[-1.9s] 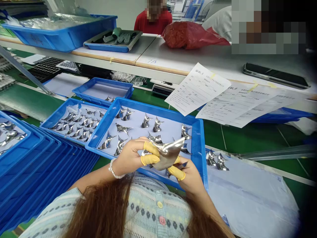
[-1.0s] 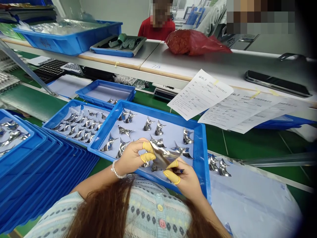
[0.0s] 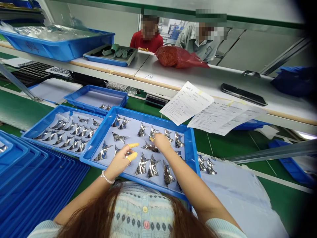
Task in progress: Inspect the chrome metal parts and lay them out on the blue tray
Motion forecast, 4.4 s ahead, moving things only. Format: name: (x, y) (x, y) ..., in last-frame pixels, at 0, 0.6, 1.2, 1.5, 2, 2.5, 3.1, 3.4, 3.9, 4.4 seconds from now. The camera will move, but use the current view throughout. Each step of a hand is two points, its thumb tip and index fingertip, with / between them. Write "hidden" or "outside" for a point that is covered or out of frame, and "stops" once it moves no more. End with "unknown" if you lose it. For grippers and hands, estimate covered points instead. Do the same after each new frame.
curved chrome metal part: (154, 133) (157, 139) (169, 152) (174, 157) (174, 157) (165, 155) (164, 154) (164, 152) (157, 150) (156, 131)
left hand: (136, 153)/(136, 145) (144, 151)/(145, 143) (161, 159)/(160, 160) (164, 165)/(164, 165) (166, 170)/(161, 165) (157, 149)/(150, 153) (156, 145)/(152, 153) (159, 151)/(156, 153) (152, 149)/(149, 149) (130, 148)/(131, 146)
right hand: (152, 140)/(155, 138) (166, 140)/(164, 147) (168, 169)/(165, 170) (167, 171)/(164, 169) (164, 171)/(160, 173) (177, 175)/(166, 179) (171, 166)/(167, 171) (168, 163)/(165, 167) (165, 158)/(162, 162) (153, 139)/(155, 138)

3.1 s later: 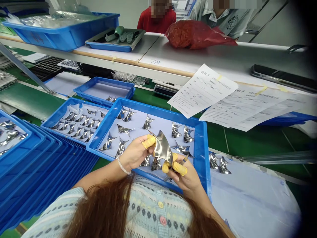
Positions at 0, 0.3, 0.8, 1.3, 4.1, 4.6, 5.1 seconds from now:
curved chrome metal part: (163, 149) (164, 147) (159, 144) (162, 124) (165, 124) stops
curved chrome metal part: (148, 122) (148, 122) (148, 122) (148, 122) (171, 148) (169, 149) (172, 156)
left hand: (157, 138)/(153, 147) (160, 145)/(157, 147) (154, 142)/(151, 142) (132, 140)/(134, 138) unknown
right hand: (174, 162)/(169, 167) (170, 159)/(167, 162) (167, 153)/(165, 157) (159, 132)/(161, 131) (164, 171)/(172, 169) (168, 166)/(172, 165) (177, 175)/(175, 171)

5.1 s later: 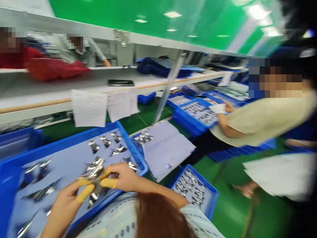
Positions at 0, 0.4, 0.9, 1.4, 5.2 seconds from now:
curved chrome metal part: (94, 173) (106, 177) (100, 179) (96, 173) (154, 136)
left hand: (94, 188)/(95, 187) (90, 196)/(96, 192) (83, 185)/(86, 190) (72, 181)/(78, 185) (75, 197)/(77, 190)
right hand: (99, 186)/(102, 183) (100, 188)/(102, 190) (101, 174)/(104, 184) (101, 190)/(101, 192) (156, 134)/(158, 135)

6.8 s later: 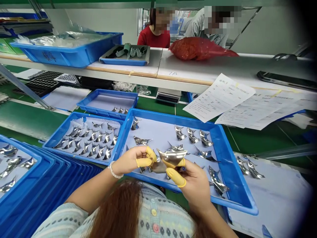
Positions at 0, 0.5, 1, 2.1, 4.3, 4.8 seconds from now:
curved chrome metal part: (172, 157) (155, 165) (145, 159) (147, 158) (175, 139) (166, 130)
left hand: (154, 162)/(154, 161) (149, 169)/(151, 167) (146, 169)/(144, 168) (146, 150)/(145, 156) (143, 164)/(144, 157) (140, 166)/(144, 162)
right hand: (166, 167)/(167, 169) (159, 172)/(158, 171) (153, 165)/(152, 166) (161, 177)/(161, 180) (169, 152)/(168, 148) (164, 140)/(166, 137)

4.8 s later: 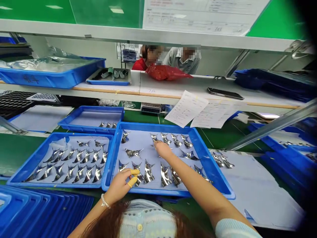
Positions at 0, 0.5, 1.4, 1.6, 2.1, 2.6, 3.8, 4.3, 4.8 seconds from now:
curved chrome metal part: (125, 137) (125, 137) (138, 168) (140, 171) (147, 183) (146, 179) (142, 180) (143, 183) (145, 188)
left hand: (136, 178)/(139, 173) (134, 175)/(138, 172) (133, 170)/(136, 167) (134, 179)/(134, 180) (133, 188)/(137, 185) (135, 186)/(136, 182) (137, 183)/(137, 184) (137, 186)/(137, 185) (138, 188)/(138, 186)
right hand: (154, 149)/(155, 145) (129, 142)/(132, 140) (141, 167)/(142, 173) (149, 177)/(148, 179) (147, 192)/(147, 195) (149, 188)/(151, 193) (165, 177)/(149, 172) (148, 177)/(141, 177) (146, 178)/(146, 187)

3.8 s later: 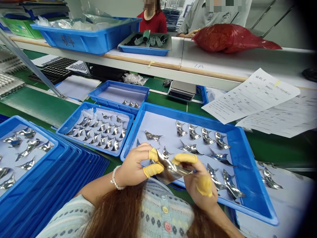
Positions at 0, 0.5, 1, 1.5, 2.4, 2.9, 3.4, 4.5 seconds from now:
curved chrome metal part: (170, 169) (175, 172) (178, 175) (180, 180) (176, 177) (172, 182) (172, 180) (157, 162)
left hand: (164, 170)/(160, 169) (164, 174)/(161, 171) (165, 176)/(163, 172) (165, 177)/(163, 174) (163, 175)/(163, 172) (162, 176)/(163, 174) (161, 175)/(161, 173) (152, 142)/(152, 149)
right hand: (201, 176)/(176, 162) (177, 167)/(167, 164) (175, 168)/(170, 175) (189, 192)/(178, 183) (186, 208)/(178, 184) (175, 203)/(176, 184) (178, 203)/(178, 196) (166, 175)/(162, 177)

